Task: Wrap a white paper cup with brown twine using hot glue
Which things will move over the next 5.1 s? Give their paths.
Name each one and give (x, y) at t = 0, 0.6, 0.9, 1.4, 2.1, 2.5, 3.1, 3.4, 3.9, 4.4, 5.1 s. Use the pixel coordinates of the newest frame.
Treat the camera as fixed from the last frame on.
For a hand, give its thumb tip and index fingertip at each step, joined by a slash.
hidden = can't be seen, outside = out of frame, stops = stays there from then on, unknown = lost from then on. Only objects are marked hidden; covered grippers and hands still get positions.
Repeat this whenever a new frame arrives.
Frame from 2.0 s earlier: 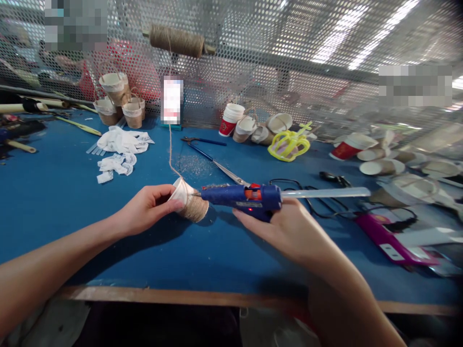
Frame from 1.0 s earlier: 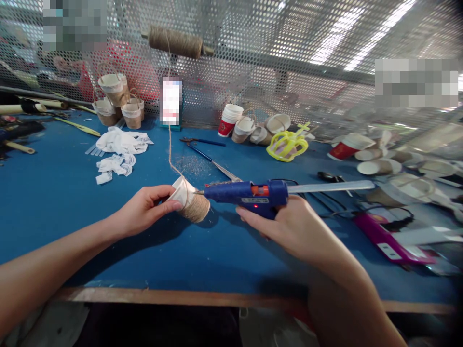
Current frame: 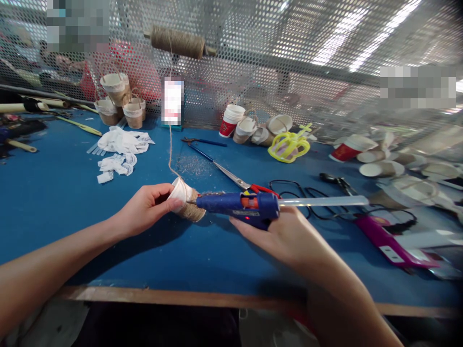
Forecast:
blue hot glue gun: (244, 205) (258, 195) (262, 196) (262, 195) (249, 206) (261, 200) (264, 191) (261, 190) (260, 195) (249, 204) (258, 192)
left hand: (184, 200)/(189, 201) (182, 204)/(181, 209) (182, 204)/(181, 210) (181, 203)/(181, 210) (183, 200)/(186, 203) (181, 202)/(183, 205) (181, 206)/(183, 212) (181, 207)/(181, 213) (181, 203)/(181, 209) (182, 201)/(187, 202) (182, 204)/(182, 210)
right hand: (234, 216)/(236, 224) (242, 207)/(264, 226) (242, 209)/(265, 228) (243, 208)/(265, 227) (237, 215)/(236, 222) (242, 212)/(256, 225) (243, 206)/(262, 219) (242, 204)/(264, 220) (242, 208)/(262, 225) (234, 215)/(232, 218) (239, 206)/(264, 226)

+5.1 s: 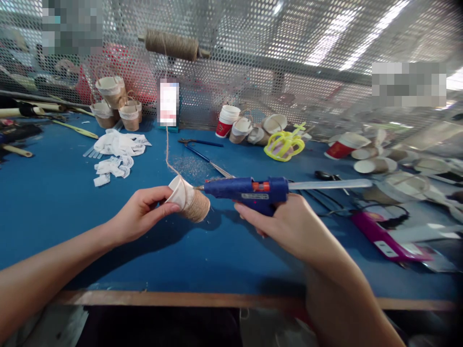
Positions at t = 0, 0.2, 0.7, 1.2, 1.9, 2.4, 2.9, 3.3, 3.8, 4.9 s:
white paper cup partly wrapped in twine: (189, 200) (190, 201) (188, 201) (191, 206) (190, 213) (195, 216) (195, 215) (195, 216) (182, 200) (181, 196)
blue hot glue gun: (252, 191) (249, 188) (255, 156) (246, 167) (249, 174) stops
brown twine strand: (167, 149) (167, 149) (167, 149) (167, 149) (197, 142) (195, 148) (191, 151) (190, 153) (173, 153) (165, 151)
left hand: (178, 205)/(178, 211) (178, 207)/(178, 214) (180, 204)/(181, 205) (182, 207)/(184, 210) (184, 209)/(184, 211) (184, 218)/(185, 221) (184, 220)/(184, 223) (185, 222)/(183, 225) (178, 191)/(180, 194) (182, 209)/(187, 194)
right hand: (235, 205)/(259, 224) (234, 203)/(255, 220) (250, 164)/(255, 173) (235, 163)/(237, 169) (205, 177)/(206, 182) (201, 181)/(205, 189) (198, 185)/(201, 194) (195, 188)/(198, 197) (195, 189)/(192, 188) (188, 209)/(189, 184)

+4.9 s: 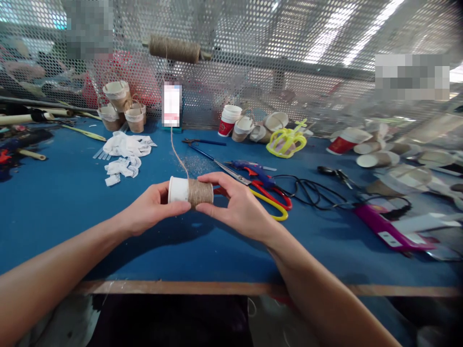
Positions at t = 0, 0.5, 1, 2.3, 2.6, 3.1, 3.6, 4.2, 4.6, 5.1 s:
white paper cup partly wrapped in twine: (190, 193) (193, 197) (192, 197) (194, 207) (193, 204) stops
blue hot glue gun: (253, 170) (253, 170) (253, 170) (256, 160) (255, 158) (247, 194) (241, 200) (243, 200) (246, 195) (246, 192)
left hand: (192, 205)/(196, 191) (193, 214)/(196, 204) (194, 215)/(195, 198) (193, 221)/(199, 210) (193, 218)/(199, 206) (194, 209)/(197, 201) (194, 209)/(199, 198) (193, 210)/(198, 200) (192, 213)/(199, 202) (192, 215)/(197, 208)
right hand: (198, 205)/(197, 182) (198, 210)/(197, 185) (198, 213)/(193, 182) (253, 166)/(256, 167) (242, 174)/(239, 176) (234, 203)/(239, 208) (234, 209)/(238, 214) (236, 210)/(237, 210) (239, 202)/(245, 212) (237, 200)/(244, 210)

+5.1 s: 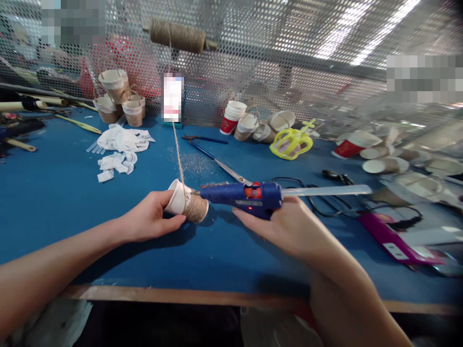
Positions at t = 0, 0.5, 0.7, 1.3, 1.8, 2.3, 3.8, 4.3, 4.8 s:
blue hot glue gun: (247, 196) (249, 196) (246, 193) (248, 196) (248, 203) (250, 199) (242, 190) (247, 196) (242, 208)
right hand: (237, 204)/(243, 215) (237, 207)/(246, 217) (237, 204)/(255, 221) (236, 208)/(251, 219) (238, 214)/(251, 225) (239, 209)/(249, 221) (232, 204)/(252, 221) (234, 206)/(243, 215) (236, 218)/(238, 225)

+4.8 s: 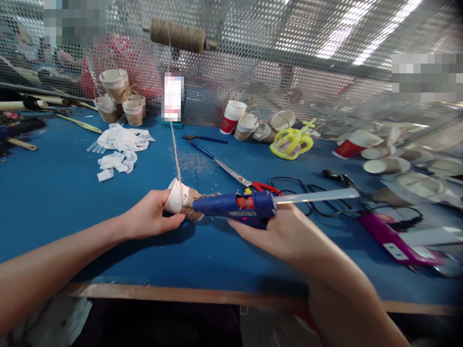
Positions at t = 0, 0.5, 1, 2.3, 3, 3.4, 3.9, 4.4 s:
white paper cup partly wrapped in twine: (184, 200) (186, 202) (186, 202) (187, 202) (188, 207) (192, 215) (198, 223) (198, 221)
blue hot glue gun: (241, 207) (245, 192) (239, 188) (256, 154) (248, 170) stops
brown twine strand: (176, 149) (176, 149) (176, 149) (176, 149) (178, 149) (196, 130) (198, 138) (200, 134)
left hand: (186, 216)/(195, 208) (186, 218)/(191, 209) (183, 217)/(190, 210) (185, 218)/(190, 211) (185, 223)/(192, 218) (194, 238)/(197, 224) (192, 244)/(200, 235) (194, 241)/(199, 237)
right hand: (235, 217)/(237, 224) (233, 205)/(255, 222) (228, 203)/(250, 218) (249, 160)/(253, 170) (179, 177)/(174, 176) (198, 217)/(203, 224) (196, 191)/(203, 194) (199, 190)/(205, 199)

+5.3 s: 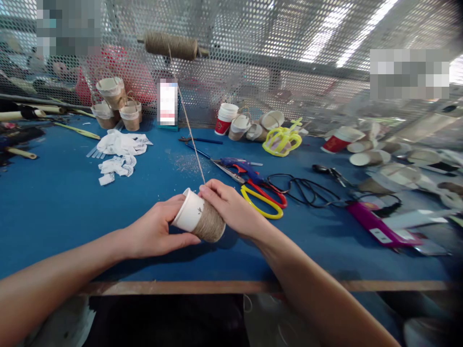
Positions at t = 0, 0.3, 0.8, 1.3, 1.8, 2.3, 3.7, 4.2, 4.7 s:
white paper cup partly wrapped in twine: (200, 217) (201, 209) (197, 209) (194, 214) (189, 212) (186, 212) (201, 239) (189, 206) (188, 205)
brown twine strand: (192, 140) (191, 140) (195, 141) (191, 144) (188, 146) (184, 145) hidden (183, 129) (182, 133)
left hand: (198, 236)/(199, 223) (198, 237)/(198, 210) (174, 181)/(170, 188) (170, 175)/(166, 201) (195, 215)/(193, 209) (191, 212)/(191, 210) (198, 246)/(207, 238) (192, 211)/(194, 203) (190, 193)/(190, 201)
right hand: (198, 187)/(205, 200) (198, 183)/(203, 195) (202, 186)/(205, 195) (197, 193)/(204, 201) (193, 198)/(197, 203) (189, 199)/(193, 205) unknown

